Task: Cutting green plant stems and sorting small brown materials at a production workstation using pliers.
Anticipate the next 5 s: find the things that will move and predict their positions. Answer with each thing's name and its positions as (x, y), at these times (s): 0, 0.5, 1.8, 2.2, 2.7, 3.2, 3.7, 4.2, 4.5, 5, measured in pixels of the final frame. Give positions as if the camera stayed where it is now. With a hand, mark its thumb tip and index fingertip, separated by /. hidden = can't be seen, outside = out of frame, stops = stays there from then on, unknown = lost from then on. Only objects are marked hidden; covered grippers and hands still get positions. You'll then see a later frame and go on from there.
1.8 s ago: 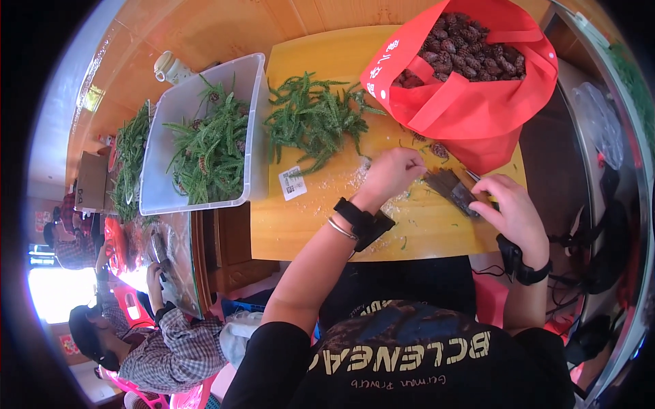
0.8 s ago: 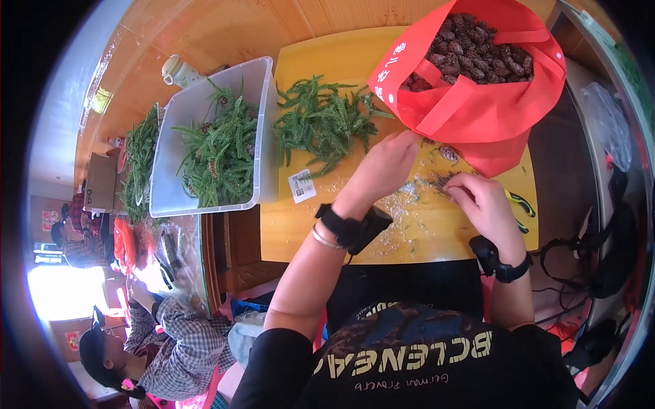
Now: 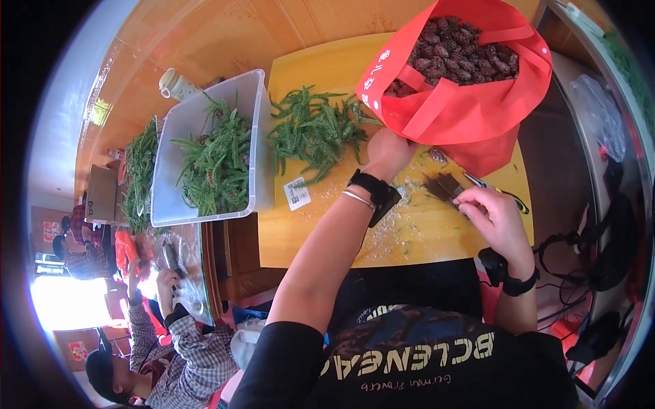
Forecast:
small brown pine cone: (410, 169) (400, 193) (392, 224) (398, 219) (401, 216) (402, 220) (404, 228) (407, 226) (402, 229) (409, 240)
thin brown wire: hidden (419, 204) (403, 221) (386, 209) (390, 208) (412, 219) (408, 216) (404, 212) (402, 210) (411, 224)
left hand: (423, 142)/(410, 128) (406, 210)/(397, 177) (404, 243)/(396, 210) (401, 230)/(399, 205) (405, 232)/(396, 209) (400, 228)/(399, 210) (402, 234)/(408, 221) (407, 235)/(409, 220) (405, 235)/(413, 220) (411, 243)/(422, 230)
right hand: (467, 206)/(465, 200) (441, 209)/(434, 200) (417, 225)/(417, 219) (416, 227)/(423, 217) (419, 229)/(423, 223) (423, 223)/(428, 211) (431, 228)/(396, 207) (432, 231)/(406, 206) (438, 194)/(421, 172) (410, 206)/(408, 211)

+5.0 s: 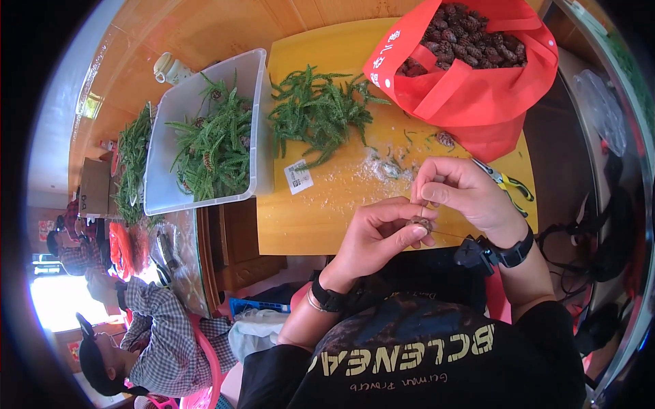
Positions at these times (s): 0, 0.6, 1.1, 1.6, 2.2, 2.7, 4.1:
left hand: (423, 228)/(433, 214) (423, 226)/(434, 205) (422, 219)/(430, 197) (418, 219)/(426, 202) (428, 231)/(431, 207) (431, 233)/(429, 219) (434, 234)/(425, 216)
right hand: (421, 189)/(419, 194) (425, 180)/(423, 191) (433, 174)/(425, 177) (437, 236)/(419, 191) (434, 226)/(429, 204) (439, 224)/(435, 211) (433, 223)/(443, 215)

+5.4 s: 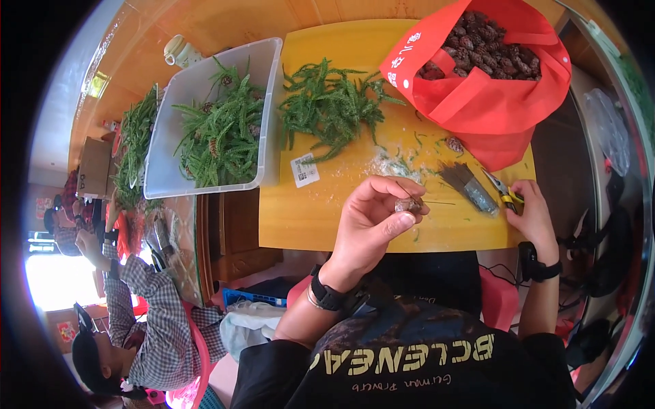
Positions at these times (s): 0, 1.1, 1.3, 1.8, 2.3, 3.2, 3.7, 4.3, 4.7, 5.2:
small brown pine cone: (409, 207) (402, 202) (401, 203) (403, 206) (403, 200) (404, 194) (413, 190) (392, 179) (403, 184) (438, 196)
yellow and black needle-nose pliers: (508, 195) (461, 214) (461, 214) (462, 217) (457, 217) (458, 215) (459, 216) (508, 198) stops
thin brown wire: (426, 200) (410, 185) (410, 185) (409, 185) (413, 177) (413, 172) (416, 173) (398, 162) (404, 168) (446, 181)
left hand: (410, 216)/(404, 193) (396, 208)/(397, 187) (396, 210)/(397, 189) (396, 212)/(398, 193) (402, 204)/(398, 193) (410, 203)/(405, 184) (411, 200)/(412, 197) (383, 180)/(391, 163) (394, 186)/(400, 171) (425, 208)/(423, 189)
right hand: (516, 210)/(519, 192) (467, 240)/(481, 231) (465, 240)/(485, 230) (466, 240)/(484, 231) (462, 238)/(475, 232) (461, 235)/(470, 232) (462, 239)/(465, 231) (511, 216)/(523, 211) (512, 208)/(519, 200) (441, 195)/(428, 183)

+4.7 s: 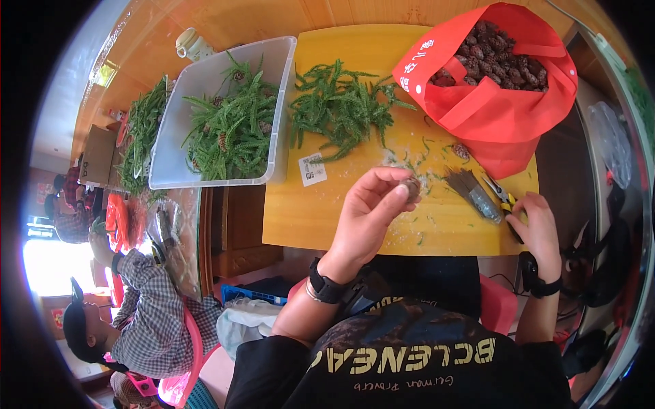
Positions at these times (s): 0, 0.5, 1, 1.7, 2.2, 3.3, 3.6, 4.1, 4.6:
small brown pine cone: (409, 188) (443, 201) (460, 204) (463, 207) (462, 194) (463, 204) (460, 207) (462, 213) (462, 226)
thin brown wire: (411, 172) (451, 186) (470, 189) hidden hidden hidden hidden (484, 215) (485, 230)
green fir sprig: hidden hidden hidden (371, 179) (399, 195) (409, 198) (414, 209) (414, 222) (419, 234)
left hand: (400, 189)/(407, 175) (430, 212)/(428, 193) (375, 164)/(366, 146) (347, 184)/(326, 135) (374, 204)/(364, 148) (401, 200)/(383, 171) (399, 205)/(408, 163) (407, 221)/(414, 193) (410, 222)/(414, 208)
right hand: (514, 216)/(521, 209) (446, 200)/(433, 188) (464, 204)/(454, 191) (465, 197)/(453, 198) (437, 198)/(452, 194) (431, 208)/(458, 203) (430, 215)/(453, 207) (427, 230)/(455, 213) (425, 242)/(455, 226)

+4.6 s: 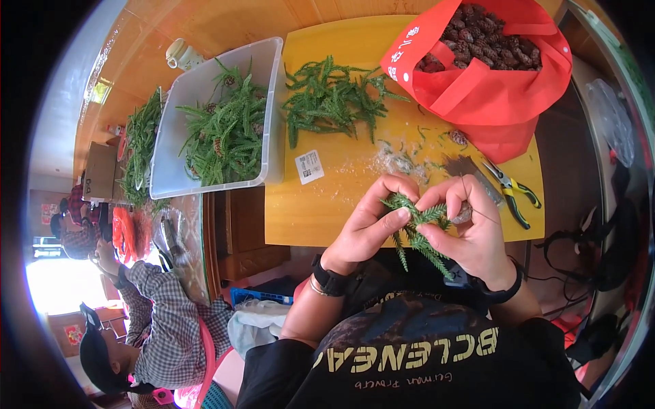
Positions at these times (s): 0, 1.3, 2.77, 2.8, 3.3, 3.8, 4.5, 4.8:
small brown pine cone: (461, 213) hidden (506, 185) (506, 185) hidden hidden hidden hidden
yellow and black needle-nose pliers: (509, 186) (509, 186) (524, 182) (515, 186) (464, 191) (458, 194) (441, 184) (436, 182)
green fir sprig: (418, 224) (423, 217) (430, 210) (429, 210) (421, 213) (426, 218) (413, 221) (408, 218)
left hand: (408, 212)/(412, 197) (423, 200)/(418, 189) (424, 189)/(428, 179) (424, 190)/(428, 179) (419, 195)/(419, 180) (421, 201)/(420, 192) (401, 192)/(407, 182) (395, 190)/(399, 182)
right hand: (425, 231)/(454, 213) (445, 220)/(444, 184) (528, 219)/(531, 213) (520, 223)/(522, 211) (482, 229)/(485, 212) (474, 223)/(483, 211) (466, 211)/(469, 197) (462, 215)/(459, 190)

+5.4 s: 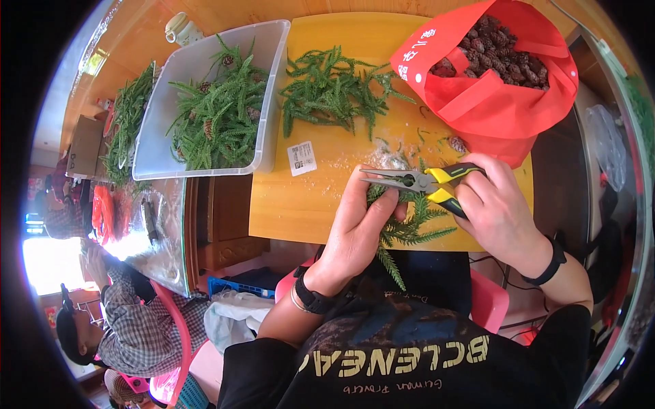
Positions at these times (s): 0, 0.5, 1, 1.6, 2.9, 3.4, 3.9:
yellow and black needle-nose pliers: (435, 183) (430, 183) (452, 169) (461, 195) (433, 200) (427, 195) (426, 184)
green fir sprig: (406, 221) (403, 219) (395, 213) (402, 220) (401, 229) (397, 226) (396, 223)
left hand: (392, 192)/(398, 181) (389, 193)/(396, 175) (378, 193)/(381, 186) (394, 201)/(396, 186) (391, 196)/(400, 190) (385, 190)/(395, 185) (380, 189)/(392, 170)
right hand: (461, 210)/(466, 194) (455, 210)/(466, 198) (457, 208)/(462, 193) (456, 241)/(471, 209) (464, 230)/(465, 200) (464, 210)/(469, 201) (453, 217)/(460, 203)

